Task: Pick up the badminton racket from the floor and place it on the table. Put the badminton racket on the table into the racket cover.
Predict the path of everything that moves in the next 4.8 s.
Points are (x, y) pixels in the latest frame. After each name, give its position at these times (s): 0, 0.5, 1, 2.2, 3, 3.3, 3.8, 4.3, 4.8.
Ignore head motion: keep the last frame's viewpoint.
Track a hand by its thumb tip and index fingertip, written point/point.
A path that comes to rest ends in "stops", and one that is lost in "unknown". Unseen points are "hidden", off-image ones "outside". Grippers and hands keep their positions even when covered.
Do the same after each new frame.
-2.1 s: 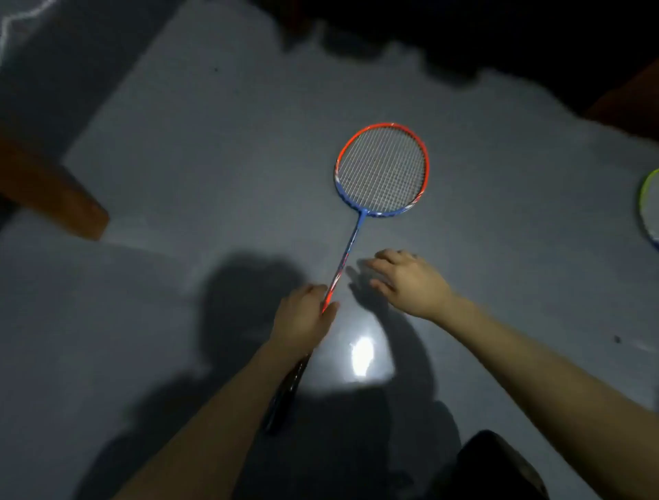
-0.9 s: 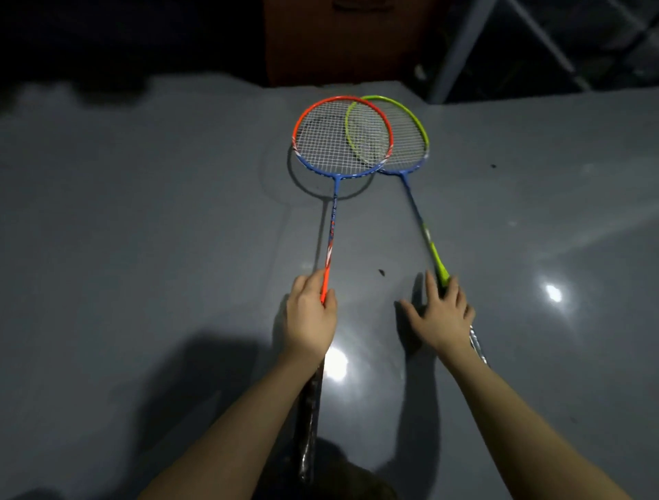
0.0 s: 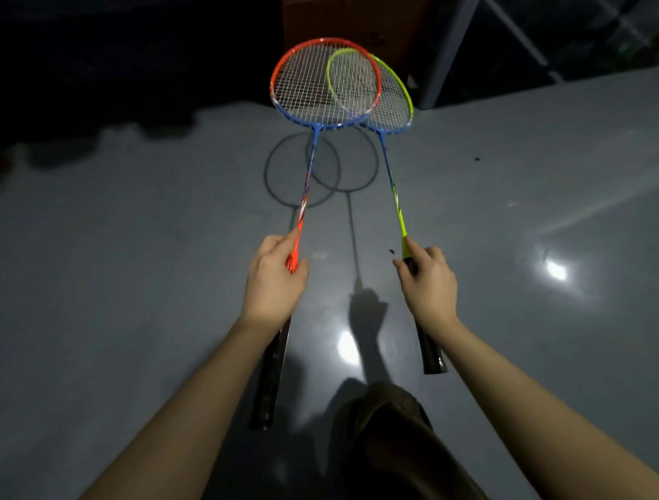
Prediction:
orange and blue badminton racket: (307, 191) hidden hidden hidden outside outside stops
green and blue badminton racket: (393, 188) hidden hidden hidden outside outside outside stops

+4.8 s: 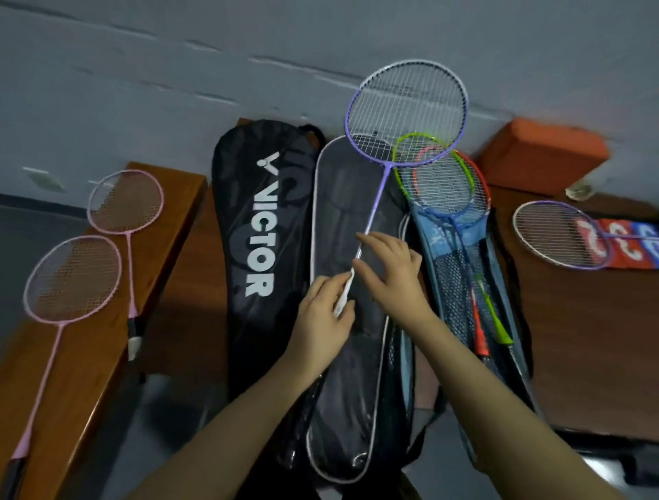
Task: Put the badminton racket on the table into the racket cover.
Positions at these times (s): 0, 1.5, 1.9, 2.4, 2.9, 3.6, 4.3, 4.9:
purple and white badminton racket: (369, 227) (483, 267) (482, 282) stops
purple and white badminton racket: (644, 236) outside outside outside outside (530, 293) (492, 279) (492, 279)
left hand: (350, 300)/(351, 269) (504, 320)/(491, 296) (560, 313)/(539, 291) (579, 313)/(552, 283) (610, 275)/(572, 247) (502, 221)/(490, 197) (476, 226)/(465, 205) outside
right hand: (354, 259)/(356, 234) (538, 309)/(528, 291) (593, 284)/(596, 262) (604, 277)/(596, 273) (651, 276)/(626, 263) (512, 243)/(506, 237) (497, 244)/(497, 228) outside

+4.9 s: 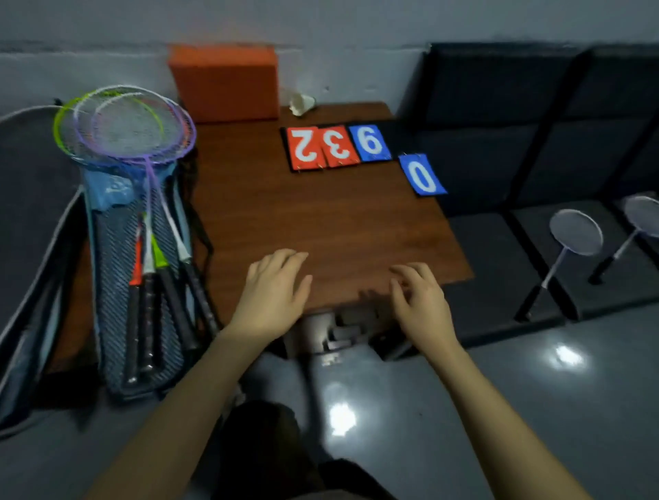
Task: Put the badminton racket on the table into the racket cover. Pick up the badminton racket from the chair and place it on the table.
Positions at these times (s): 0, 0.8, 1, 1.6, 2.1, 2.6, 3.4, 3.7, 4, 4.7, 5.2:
purple and white badminton racket: (555, 266) (555, 266) (555, 266) (555, 266) (559, 265) (566, 256) (584, 235) (584, 230) (571, 252) (341, 348) (99, 296)
purple and white badminton racket: (626, 243) (626, 243) (626, 243) (626, 243) (626, 243) (628, 243) (653, 214) outside (656, 186) (392, 199) (197, 154)
left hand: (309, 272)/(308, 248) (460, 335)/(451, 331) (491, 314)/(481, 314) (587, 267)/(576, 263) (563, 271)/(561, 259) (569, 254)/(572, 246) (593, 229)/(598, 220) (598, 221)/(601, 211) (589, 243)/(590, 228) (361, 347)/(349, 325) (84, 292)/(52, 260)
right hand: (393, 279)/(391, 266) (563, 366)/(553, 361) (597, 339)/(586, 336) (640, 276)/(632, 274) (609, 273)/(613, 272) (598, 265)/(616, 266) (628, 248)/(635, 245) (641, 252)/outside (641, 277)/(658, 254) (441, 358)/(451, 307) (231, 314)/(240, 253)

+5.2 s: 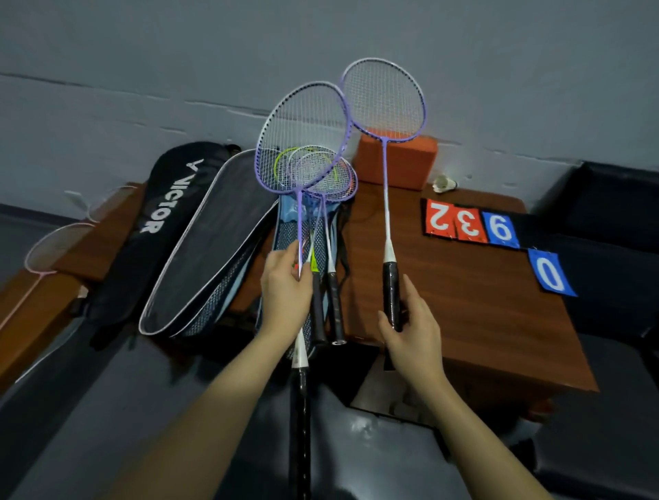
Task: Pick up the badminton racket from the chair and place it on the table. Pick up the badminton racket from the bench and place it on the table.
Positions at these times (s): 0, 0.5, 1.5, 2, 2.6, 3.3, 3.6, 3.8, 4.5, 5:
purple and white badminton racket: (300, 268) (307, 236) (318, 230) (322, 231) (322, 231) hidden hidden hidden hidden hidden
purple and white badminton racket: (387, 199) (352, 187) (324, 218) (330, 231) stops
left hand: (305, 260)/(297, 236) (308, 224)/(303, 213) (329, 242)/(326, 225) (324, 244)/(330, 232) (200, 286)/(211, 276) outside outside outside (20, 299)/(18, 292) (14, 290)/(20, 283)
right hand: (380, 312)/(402, 271) (358, 284)/(367, 254) (342, 289)/(348, 264) (342, 283)/(348, 262) (267, 312)/(279, 290) (78, 414)/(89, 407) (32, 384)/(43, 382) outside/(3, 353) (58, 279)/(68, 272) (67, 275)/(90, 259)

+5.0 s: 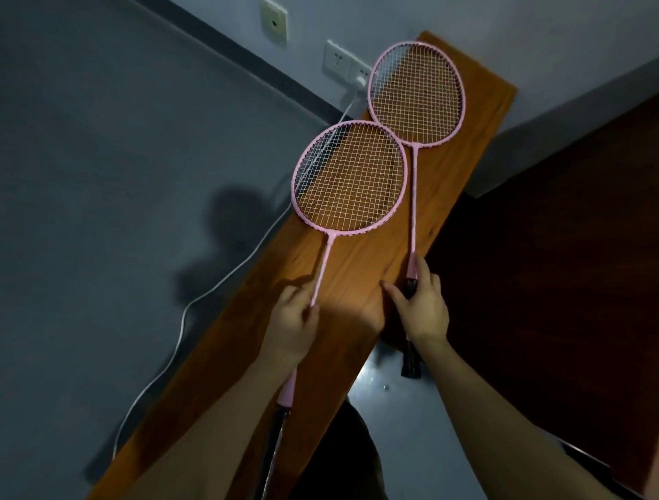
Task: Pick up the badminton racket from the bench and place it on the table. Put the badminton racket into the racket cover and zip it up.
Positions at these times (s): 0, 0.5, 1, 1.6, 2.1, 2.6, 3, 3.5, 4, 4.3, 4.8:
pink badminton racket: (312, 307) (314, 295) outside hidden hidden outside outside outside outside stops
pink badminton racket with handle label: (414, 209) (425, 203) outside hidden hidden outside outside outside outside stops
left hand: (315, 300)/(314, 276) (324, 288)/(324, 258) outside unknown
right hand: (386, 280)/(420, 252) (415, 281)/(434, 254) outside unknown

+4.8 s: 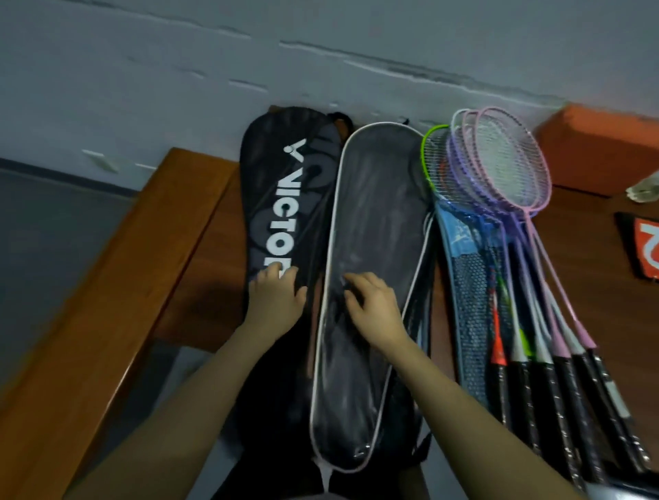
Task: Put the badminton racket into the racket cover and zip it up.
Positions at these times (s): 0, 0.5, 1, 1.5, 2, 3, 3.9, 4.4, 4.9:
pink badminton racket: (542, 280) (542, 280) (542, 280) (542, 280) (542, 280) (542, 280) (542, 280) (542, 280) (556, 277)
black Victor racket cover: (280, 273) (278, 271) (272, 266) (278, 269) (275, 246) (304, 246) (426, 277) (442, 265) (441, 263)
left hand: (303, 288)/(292, 274) (260, 281)/(255, 260) (290, 228)/(284, 212) (293, 234)/(290, 224) (258, 220)/(256, 195) (265, 217)/(267, 186) (437, 250)/(444, 227) (457, 249)/(461, 227) (457, 251)/(461, 225)
right hand: (347, 292)/(345, 275) (301, 282)/(311, 255) (286, 278)/(293, 264) (295, 271)/(307, 258) (277, 256)/(284, 226) (337, 227)/(331, 198) (468, 266)/(467, 244) (548, 277)/(541, 285) (559, 273)/(558, 274)

